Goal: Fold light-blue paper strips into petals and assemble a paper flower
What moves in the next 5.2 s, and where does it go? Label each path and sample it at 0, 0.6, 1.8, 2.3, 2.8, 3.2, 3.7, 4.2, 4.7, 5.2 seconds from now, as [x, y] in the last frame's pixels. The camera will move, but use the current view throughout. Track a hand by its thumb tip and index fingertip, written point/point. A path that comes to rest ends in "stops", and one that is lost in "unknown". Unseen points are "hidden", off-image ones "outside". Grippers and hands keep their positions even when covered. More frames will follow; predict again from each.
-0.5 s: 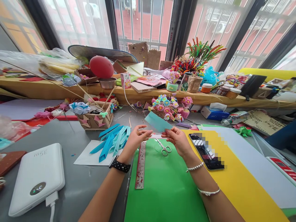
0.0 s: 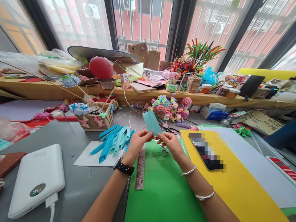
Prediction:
light-blue paper strip: [152, 123] [153, 124] [155, 127] [151, 126] [151, 127] [151, 127] [149, 129] [146, 128] stops
left hand: [155, 132]/[154, 136] [155, 134]/[155, 134] [161, 141]/[156, 132] [161, 140]/[157, 134] [161, 141]/[157, 135] [158, 137]/[154, 132] [159, 139]/[155, 136] [156, 135]/[145, 136] [156, 135]/[146, 135] [156, 135]/[144, 136]
right hand: [158, 134]/[156, 139] [161, 137]/[155, 134] [157, 137]/[158, 137] [158, 136]/[157, 139] [158, 136]/[159, 140] [158, 137]/[159, 141] [158, 136]/[160, 140] [156, 137]/[157, 142] [155, 140]/[158, 143] [156, 142]/[158, 143]

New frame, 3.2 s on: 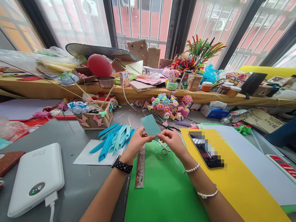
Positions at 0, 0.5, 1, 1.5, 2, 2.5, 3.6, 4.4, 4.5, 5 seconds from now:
light-blue paper strip: [151, 126] [149, 128] [146, 126] [147, 126] [147, 126] [149, 128] [158, 142] stops
left hand: [158, 136]/[154, 130] [159, 137]/[155, 134] [156, 134]/[145, 135] [156, 134]/[146, 133] [156, 134]/[143, 135] [158, 137]/[153, 134] [160, 136]/[160, 136] [157, 131]/[159, 133] [156, 131]/[159, 130] [156, 131]/[159, 132]
right hand: [158, 135]/[159, 140] [157, 135]/[160, 139] [156, 136]/[157, 141] [155, 139]/[158, 141] [156, 141]/[158, 142] [157, 137]/[161, 140] [160, 132]/[161, 131] [162, 134]/[156, 132] stops

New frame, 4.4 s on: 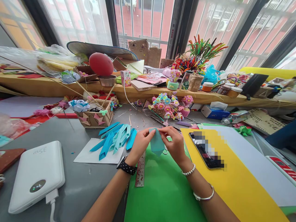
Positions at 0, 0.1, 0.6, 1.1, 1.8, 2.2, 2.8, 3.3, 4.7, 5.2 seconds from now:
left hand: [158, 131]/[159, 132] [157, 130]/[159, 129] [157, 130]/[160, 132] [155, 129]/[158, 134] [156, 131]/[155, 136] [158, 132]/[158, 135] [161, 138]/[155, 131] [161, 137]/[156, 132] [159, 135]/[151, 129] [156, 132]/[151, 123]
right hand: [162, 134]/[157, 131] [163, 133]/[157, 132] [162, 133]/[158, 131] [161, 137]/[155, 133] [159, 132]/[160, 137] [159, 134]/[159, 138] [161, 133]/[160, 135] [160, 133]/[160, 136] [159, 132]/[162, 141] [165, 129]/[167, 135]

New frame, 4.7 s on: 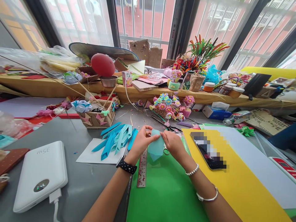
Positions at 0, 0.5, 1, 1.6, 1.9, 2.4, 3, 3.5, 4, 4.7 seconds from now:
light-blue paper strip: [156, 146] [158, 138] [158, 120] [155, 123] [158, 124] [160, 124] [160, 123] [158, 123] [157, 123] [151, 125]
left hand: [160, 135]/[153, 130] [158, 132]/[152, 124] [160, 131]/[159, 131] [157, 131]/[157, 132] [158, 132]/[159, 133] [160, 134]/[155, 125] [161, 133]/[155, 125] [163, 136]/[157, 126] [163, 136]/[157, 127] [159, 133]/[154, 133]
right hand: [160, 133]/[163, 141] [166, 129]/[169, 135] [165, 127]/[167, 131] [166, 134]/[161, 131] [165, 135]/[160, 135] [165, 133]/[163, 135] [163, 132]/[163, 133] [162, 133]/[164, 128] [161, 132]/[162, 135] [158, 136]/[159, 139]

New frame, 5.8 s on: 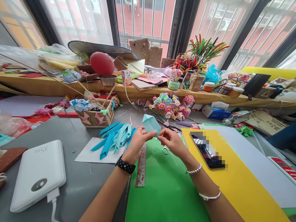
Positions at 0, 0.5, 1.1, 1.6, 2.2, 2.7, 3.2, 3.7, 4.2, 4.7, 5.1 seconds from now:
light-blue paper strip: [151, 125] [151, 127] [156, 135] [158, 136] stops
right hand: [157, 137]/[160, 139] [158, 137]/[162, 140] [164, 134]/[164, 136] [164, 134]/[160, 130] [165, 133]/[160, 130] [164, 132]/[160, 131] [164, 130]/[162, 133] stops

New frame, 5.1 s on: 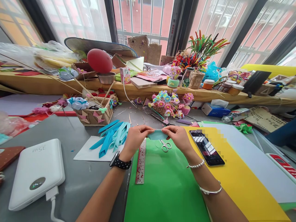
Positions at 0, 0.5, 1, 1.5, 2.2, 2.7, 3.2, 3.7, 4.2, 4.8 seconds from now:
right hand: [163, 129]/[162, 132] [163, 128]/[163, 135] [164, 128]/[164, 133] [167, 124]/[164, 121] [162, 132]/[161, 134] [163, 130]/[162, 130] [164, 128]/[164, 130] [165, 129]/[161, 127] stops

